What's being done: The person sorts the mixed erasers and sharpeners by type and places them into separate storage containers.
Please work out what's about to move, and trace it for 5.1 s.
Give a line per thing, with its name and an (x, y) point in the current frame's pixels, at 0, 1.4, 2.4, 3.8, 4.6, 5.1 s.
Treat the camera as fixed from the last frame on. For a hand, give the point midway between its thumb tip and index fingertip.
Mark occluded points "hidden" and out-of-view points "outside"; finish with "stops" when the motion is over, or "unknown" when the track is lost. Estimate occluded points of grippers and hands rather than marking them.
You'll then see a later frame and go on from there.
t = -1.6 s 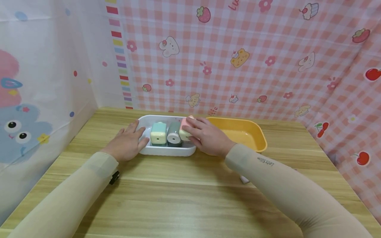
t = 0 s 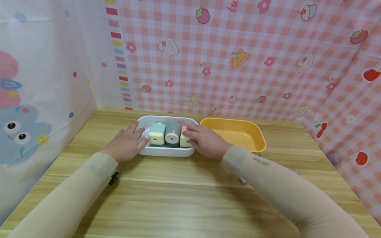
left hand: (147, 132) (147, 132) (191, 133) (217, 152) unknown
right hand: (184, 137) (192, 132) (232, 132) (244, 145) (238, 168) (241, 180)

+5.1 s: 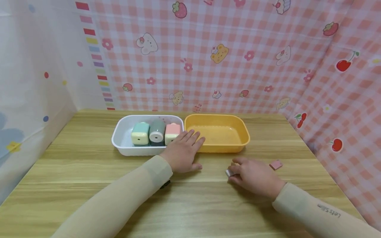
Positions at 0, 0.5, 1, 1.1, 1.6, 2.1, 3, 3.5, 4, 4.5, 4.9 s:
white eraser: (230, 172) (229, 172) (229, 173) (229, 172) (228, 172) (229, 159) (227, 141) (222, 134) (215, 127) (206, 126) (204, 130)
right hand: (226, 174) (226, 175) (225, 173) (224, 173) (224, 170) (224, 165) (222, 147) (218, 141) (211, 135) (204, 132) (203, 132)

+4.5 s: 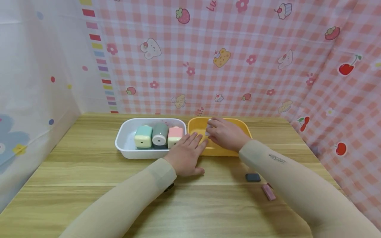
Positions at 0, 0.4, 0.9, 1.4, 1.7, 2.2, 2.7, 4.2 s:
right hand: (207, 135) (205, 135) (206, 136) (205, 135) (205, 135) (205, 134) (208, 133) (269, 170)

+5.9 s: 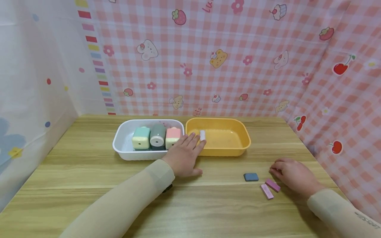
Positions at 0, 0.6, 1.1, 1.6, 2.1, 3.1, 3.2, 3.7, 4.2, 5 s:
right hand: (265, 169) (266, 169) (266, 160) (262, 152) (260, 148) (241, 137) (238, 136) (226, 131) (217, 133) (209, 135)

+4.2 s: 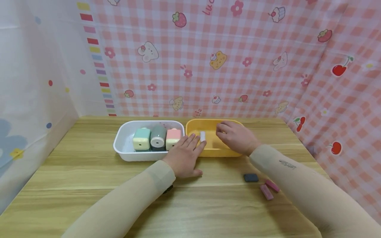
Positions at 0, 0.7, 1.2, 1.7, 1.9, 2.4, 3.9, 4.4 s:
right hand: (217, 134) (210, 136) (210, 136) (211, 136) (212, 135) (216, 136) (231, 151) (233, 159)

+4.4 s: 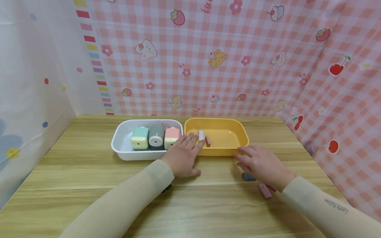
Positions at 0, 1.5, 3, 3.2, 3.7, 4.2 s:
dark gray eraser: (248, 177) (244, 177) (241, 161) (240, 157) (238, 152) (234, 145)
right hand: (232, 158) (240, 177) (237, 164) (236, 162) (234, 157) (230, 151)

